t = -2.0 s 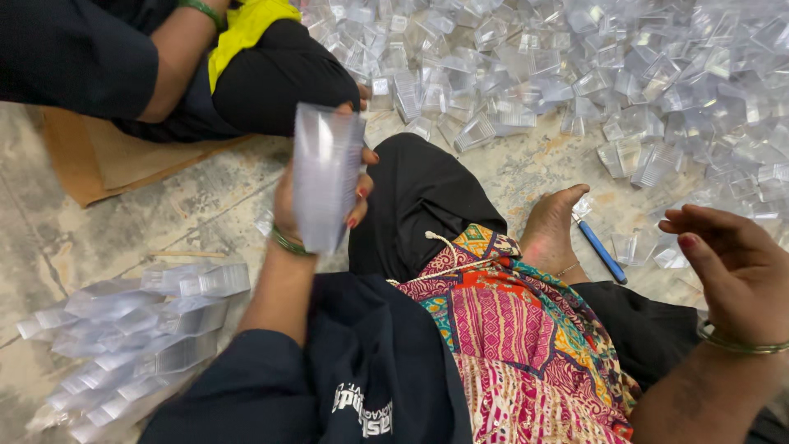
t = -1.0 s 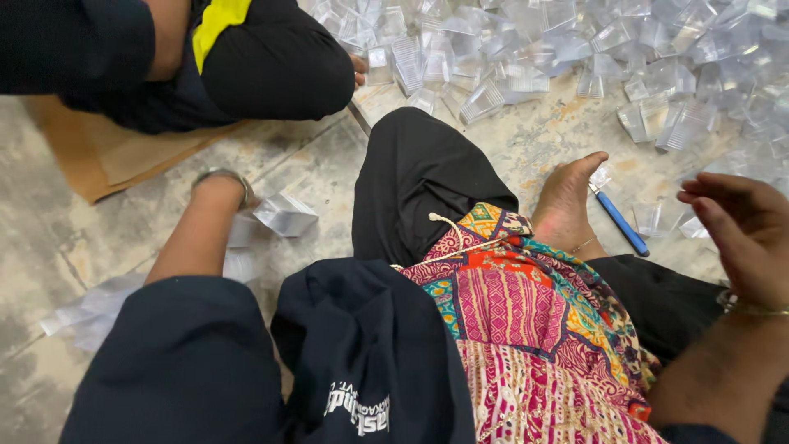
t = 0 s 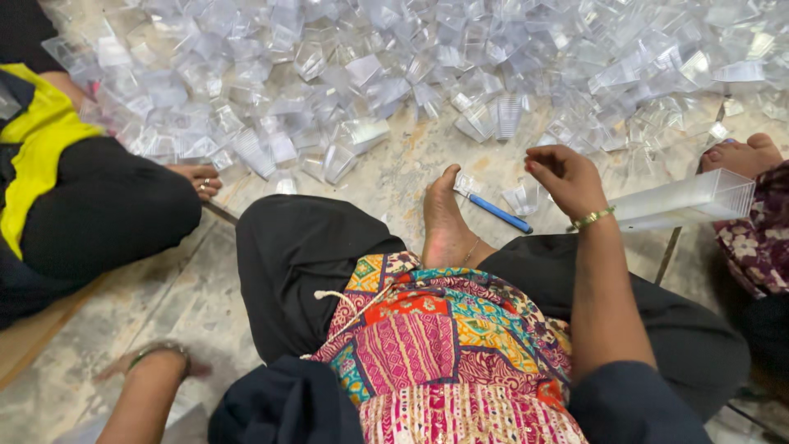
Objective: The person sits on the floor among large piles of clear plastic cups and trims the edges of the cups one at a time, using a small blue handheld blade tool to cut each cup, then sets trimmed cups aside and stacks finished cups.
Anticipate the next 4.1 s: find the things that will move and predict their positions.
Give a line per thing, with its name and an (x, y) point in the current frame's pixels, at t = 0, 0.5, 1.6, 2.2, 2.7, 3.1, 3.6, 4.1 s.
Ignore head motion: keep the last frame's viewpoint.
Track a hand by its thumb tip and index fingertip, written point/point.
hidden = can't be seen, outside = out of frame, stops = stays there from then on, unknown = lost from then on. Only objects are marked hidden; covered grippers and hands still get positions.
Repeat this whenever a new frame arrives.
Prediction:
clear square plastic cup: hidden hidden (420, 180) (421, 191) (420, 196) (418, 197) (397, 159) (404, 165)
left hand: (207, 349)/(155, 352) (426, 152)/(439, 145) (420, 155)/(429, 172) (427, 167)/(441, 172) (437, 174)/(450, 182) (433, 171)/(447, 179) (398, 138)/(396, 130) (423, 162)/(409, 139)
right hand: (531, 167)/(529, 153) (489, 138)/(492, 76) (435, 171)/(425, 159) (451, 175)/(437, 152) (450, 189)/(431, 152) (461, 174)/(452, 140) (438, 190)/(428, 152) (426, 164)/(425, 143)

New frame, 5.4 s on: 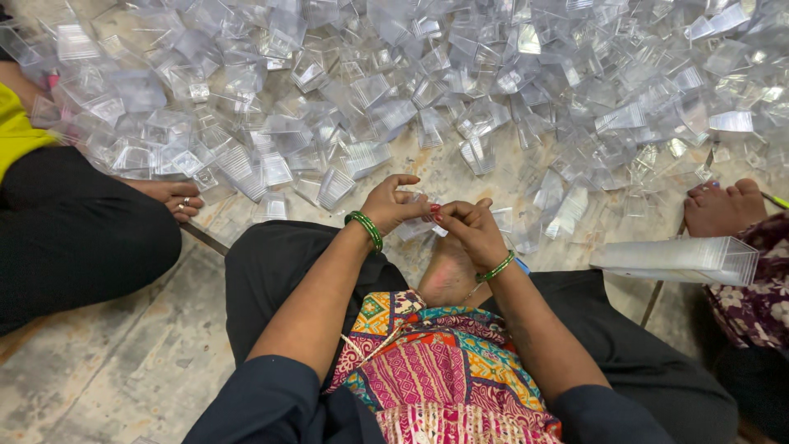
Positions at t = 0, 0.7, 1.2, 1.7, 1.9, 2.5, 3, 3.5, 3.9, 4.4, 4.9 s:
clear square plastic cup: (414, 215) (416, 216) (411, 213) (407, 209) (413, 221) (416, 219) (419, 217) (418, 217) (411, 210) (413, 209) (406, 194)
clear ribbed plastic cup: (476, 154) (476, 154) (476, 154) (476, 154) (476, 154) (476, 154) (476, 154) (476, 154) (476, 154) (476, 154) (493, 169)
left hand: (427, 205)/(416, 180) (429, 211)/(420, 175) (423, 203)/(412, 176) (418, 197)/(406, 180) (425, 207)/(414, 184) (432, 213)/(411, 179) (435, 210)/(410, 166) (435, 213)/(401, 162) (429, 203)/(390, 157) (432, 204)/(393, 160) (417, 174)/(412, 178)
right hand: (438, 218)/(432, 217) (451, 210)/(445, 209) (474, 205)/(468, 204) (441, 229)/(439, 222) (437, 220)/(435, 218) (440, 217)/(437, 220) (445, 214)/(439, 216) (461, 206)/(454, 206) (464, 212)/(469, 211) (466, 165)/(479, 141) (479, 165)/(513, 145)

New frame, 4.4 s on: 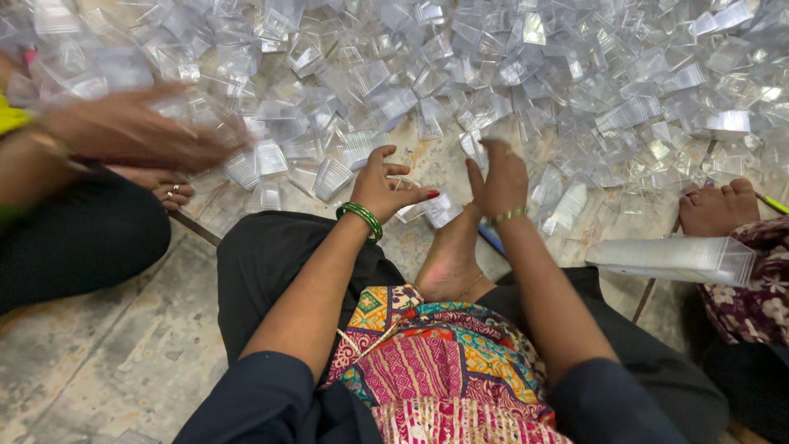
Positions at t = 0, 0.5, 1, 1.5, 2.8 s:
clear square plastic cup: (409, 201) (402, 185) (403, 191) (408, 195) (410, 185)
clear ribbed plastic cup: (476, 147) (491, 161) (428, 181) (415, 189) (410, 180)
left hand: (430, 196)/(390, 150) (415, 165)/(409, 169) (412, 173)/(398, 160) (425, 186)/(420, 170) (434, 193)/(416, 165)
right hand: (465, 157)/(479, 133) (477, 157)/(512, 138) (431, 179)/(439, 165) (439, 193)/(432, 184) (483, 198)/(480, 197)

